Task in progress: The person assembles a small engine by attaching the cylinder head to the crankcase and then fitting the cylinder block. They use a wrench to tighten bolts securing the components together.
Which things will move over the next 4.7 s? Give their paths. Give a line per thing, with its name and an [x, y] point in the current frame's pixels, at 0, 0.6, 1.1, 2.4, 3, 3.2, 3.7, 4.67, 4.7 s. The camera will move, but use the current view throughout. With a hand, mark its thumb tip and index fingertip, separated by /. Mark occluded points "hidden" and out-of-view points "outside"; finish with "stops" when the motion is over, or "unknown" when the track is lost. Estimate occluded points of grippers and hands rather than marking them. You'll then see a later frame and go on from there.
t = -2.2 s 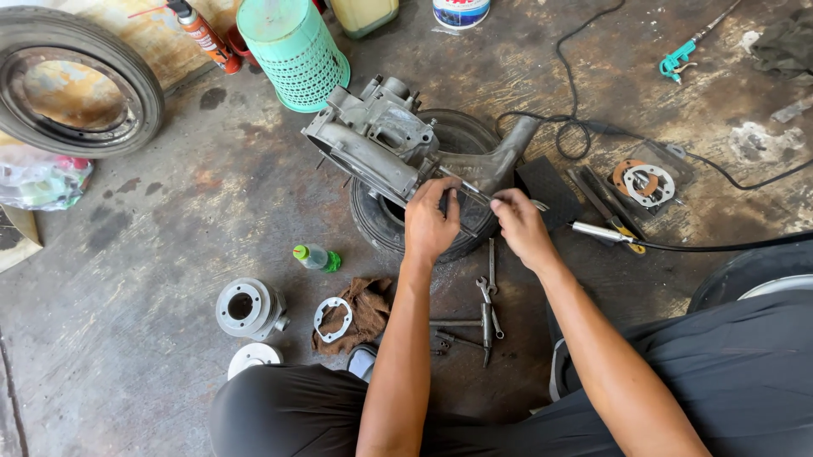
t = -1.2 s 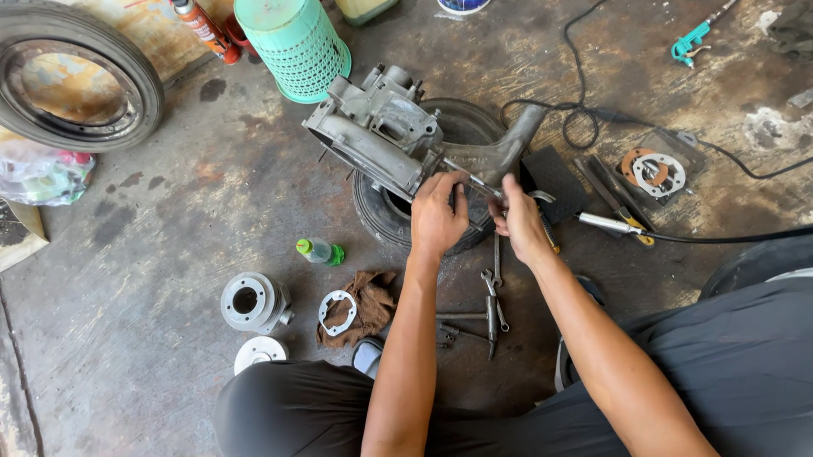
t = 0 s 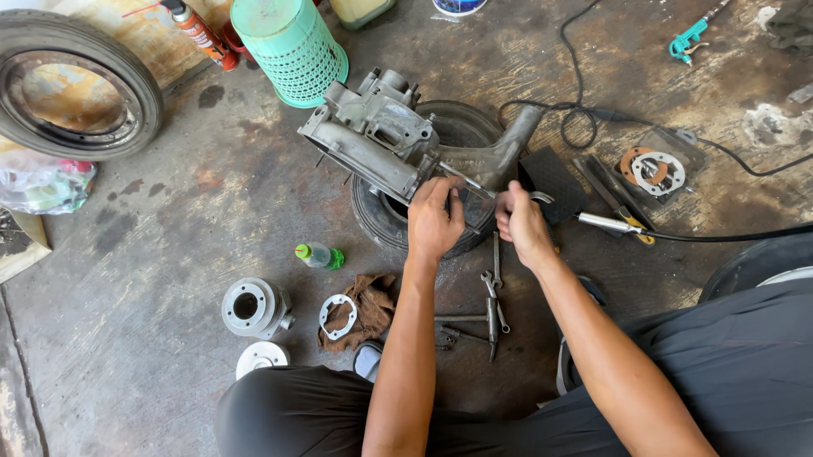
left hand: [451, 189]/[464, 181] [454, 191]/[465, 184] [452, 193]/[465, 187] [458, 197]/[470, 192] [472, 208]/[487, 186] stops
right hand: [516, 181]/[495, 212] [507, 185]/[479, 218] [517, 178]/[488, 193] [502, 200]/[504, 191] [497, 208]/[503, 193] stops

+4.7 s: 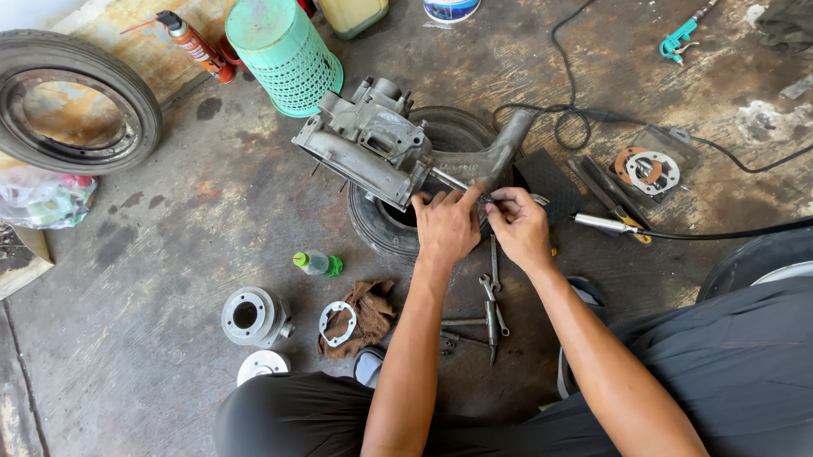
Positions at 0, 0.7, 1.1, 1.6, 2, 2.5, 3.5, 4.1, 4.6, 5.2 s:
right hand: [491, 210]/[493, 196] [489, 209]/[490, 197] [487, 209]/[489, 197] [489, 208]/[490, 198] [488, 210]/[489, 199] [488, 209]/[489, 199] [503, 211]/[492, 202] [488, 210]/[489, 195] [488, 209]/[492, 198] [500, 188]/[479, 227]

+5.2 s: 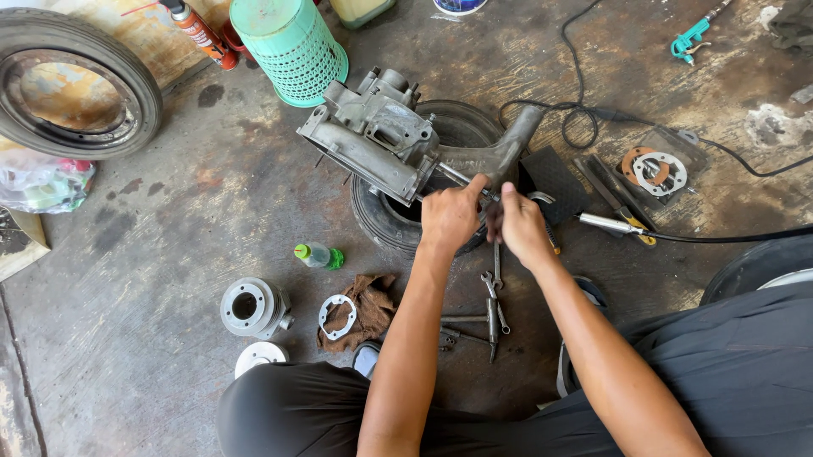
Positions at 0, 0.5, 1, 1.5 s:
right hand: [510, 182]/[487, 221] [520, 182]/[493, 220] [494, 199]/[485, 208] [500, 191]/[490, 219]

